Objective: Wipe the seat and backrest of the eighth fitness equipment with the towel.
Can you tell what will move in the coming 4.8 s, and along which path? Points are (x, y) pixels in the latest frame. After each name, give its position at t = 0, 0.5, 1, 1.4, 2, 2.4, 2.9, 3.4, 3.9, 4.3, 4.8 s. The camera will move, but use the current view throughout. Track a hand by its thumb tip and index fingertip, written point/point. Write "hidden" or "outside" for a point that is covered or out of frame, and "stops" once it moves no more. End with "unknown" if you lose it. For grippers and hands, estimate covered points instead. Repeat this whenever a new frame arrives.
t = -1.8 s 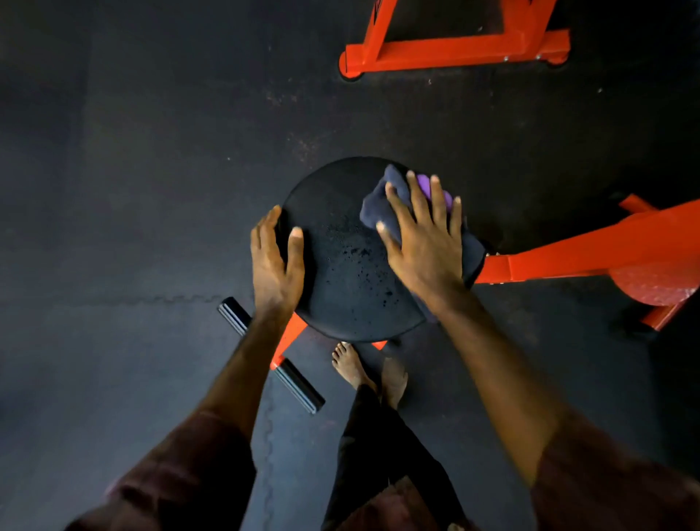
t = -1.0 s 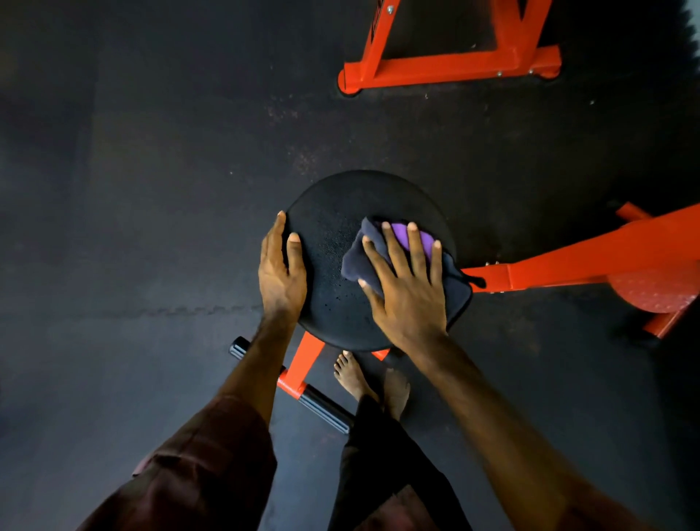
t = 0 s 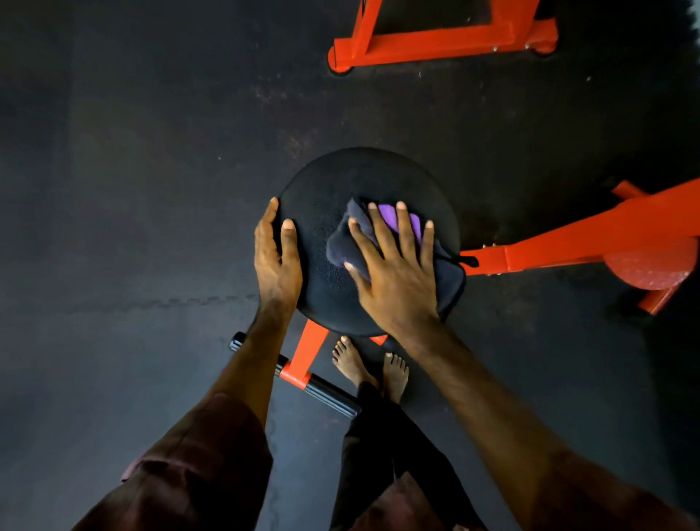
dark grey and purple towel: (394, 254) (412, 242) (418, 250) (427, 258) (431, 267) (414, 299) (442, 261) (444, 248) (444, 239) (442, 230) (438, 227)
left hand: (286, 224)/(274, 204) (286, 234)/(271, 215) (300, 273)/(273, 267) (296, 241)/(263, 217) (295, 209)/(276, 188) (303, 196)/(288, 173) (308, 185)/(297, 161) (332, 168)/(331, 141) (357, 165)/(371, 128) (385, 164)/(373, 135) (402, 169)/(393, 141)
right hand: (359, 264)/(362, 220) (373, 258)/(378, 214) (389, 263)/(395, 220) (399, 277)/(412, 234) (427, 237)/(458, 213) (413, 281)/(448, 265) (447, 233)/(462, 222) (446, 206)/(458, 194) (444, 205)/(460, 189) (442, 180)/(450, 173) (434, 169)/(440, 162)

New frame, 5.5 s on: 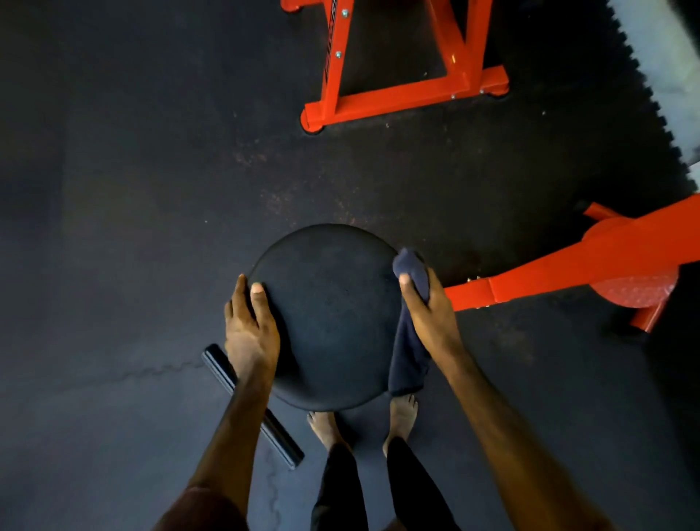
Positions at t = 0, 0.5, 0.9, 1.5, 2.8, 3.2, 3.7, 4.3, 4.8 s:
dark grey and purple towel: (410, 323) (405, 332) (406, 340) (405, 322) (359, 253) (332, 244) (264, 192) outside outside
round black swivel seat with footrest bar: (329, 317) (331, 320) (336, 322) (331, 322) (347, 318) (344, 316) (356, 292) (356, 292) hidden
left hand: (255, 286)/(243, 274) (292, 244)/(286, 228) (306, 238)/(301, 222) (240, 293)/(243, 279) (250, 299)/(240, 277) (252, 302)/(242, 281) (100, 167)/(111, 143) outside outside
right hand: (402, 278)/(407, 268) (406, 290)/(412, 277) (410, 300)/(417, 284) (402, 270)/(409, 261) (315, 215)/(334, 213) (273, 232)/(288, 216) (181, 83)/(257, 110) outside outside

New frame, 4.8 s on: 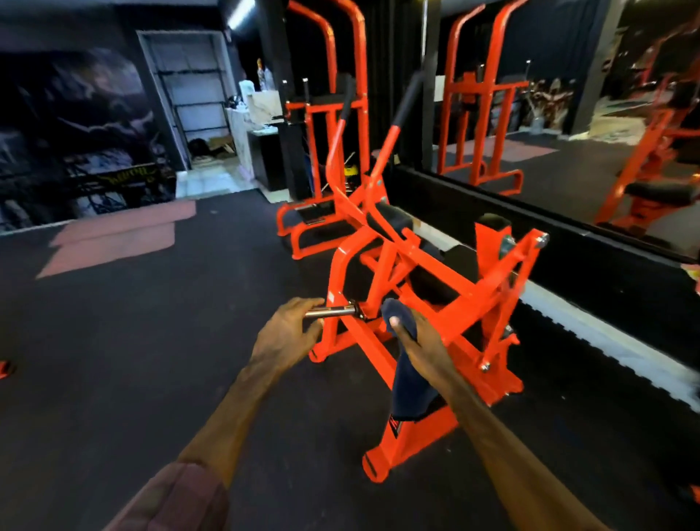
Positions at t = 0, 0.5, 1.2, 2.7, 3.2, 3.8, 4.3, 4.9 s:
dark grey and purple towel: (409, 367) (310, 268) (308, 206) (422, 205) (445, 243) (451, 258) (441, 261) (447, 263)
left hand: (315, 322)/(318, 300) (267, 250)/(271, 240) (296, 190)/(302, 188) (437, 192)/(445, 193) (465, 240)/(480, 241) (465, 251)/(482, 252) stops
right hand: (386, 313)/(391, 320) (304, 241)/(312, 244) (311, 191)/(315, 191) (430, 201)/(434, 206) (453, 240)/(453, 248) (452, 257)/(457, 259) (445, 260)/(449, 263) (455, 261)/(458, 267)

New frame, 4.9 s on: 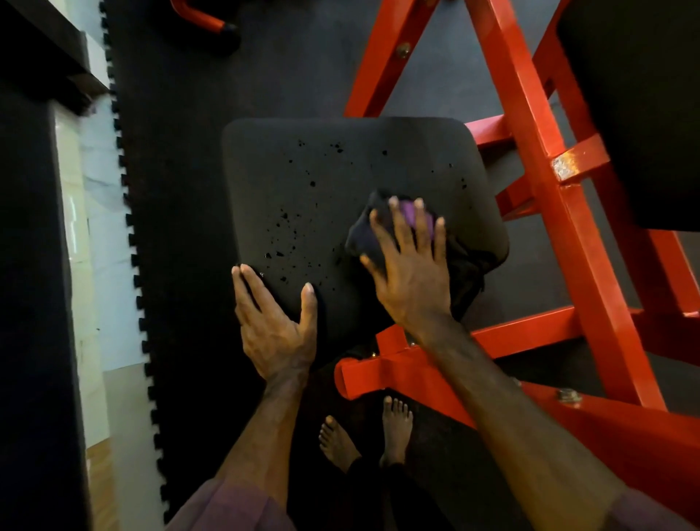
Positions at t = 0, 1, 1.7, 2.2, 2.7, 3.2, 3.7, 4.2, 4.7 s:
dark grey and purple towel: (410, 246) (462, 243) (459, 203) (457, 204) (447, 184) (439, 156) (414, 159) (371, 174) (351, 169)
right hand: (369, 258)/(383, 213) (433, 264)/(447, 220) (421, 211)/(432, 170) (423, 212)/(430, 170) (415, 180)/(421, 138) (399, 141)/(414, 107) (358, 159)/(371, 119) (316, 181)/(322, 138) (313, 186)/(307, 141)

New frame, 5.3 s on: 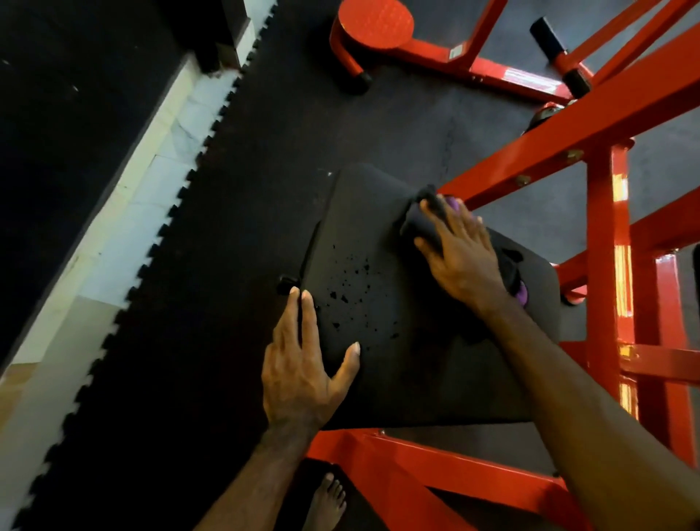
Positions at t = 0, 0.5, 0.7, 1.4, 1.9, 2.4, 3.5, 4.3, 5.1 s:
dark grey and purple towel: (459, 250) (411, 219) (384, 222) (392, 242) (382, 260) (387, 286) (370, 340) (352, 351) (328, 399)
left hand: (352, 344)/(302, 296) (353, 343)/(303, 295) (353, 344)/(302, 296) (351, 343)/(299, 297) (352, 347)/(293, 299) (337, 372)/(283, 324) (312, 417)/(270, 369) (297, 438)/(266, 384) (242, 443)/(233, 412)
right hand: (416, 231)/(426, 195) (365, 197)/(380, 164) (337, 230)/(335, 189) (338, 225)/(350, 188) (331, 241)/(347, 205) (330, 273)/(341, 232) (314, 345)/(322, 295) (304, 358)/(301, 309) (289, 444)/(251, 427)

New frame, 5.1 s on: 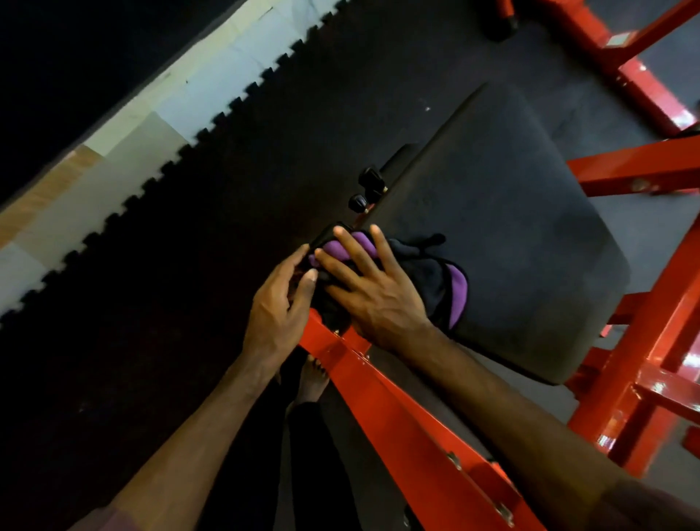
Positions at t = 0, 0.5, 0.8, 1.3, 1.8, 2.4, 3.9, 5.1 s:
dark grey and purple towel: (388, 276) (383, 258) (433, 185) (459, 153) (498, 117) (551, 180) (547, 358) (516, 269)
left hand: (309, 272)/(306, 247) (301, 261)/(297, 242) (335, 227)/(333, 212) (376, 211)/(375, 197) (438, 149)/(426, 136) (512, 121)/(511, 86) (578, 235)/(595, 215) (562, 194)/(589, 192)
right hand: (339, 297)/(315, 267) (331, 287)/(328, 257) (379, 181)/(392, 172) (403, 162)/(419, 153) (468, 75)/(482, 79) (555, 117)/(554, 145) (601, 344)/(593, 363) (528, 231)/(559, 263)

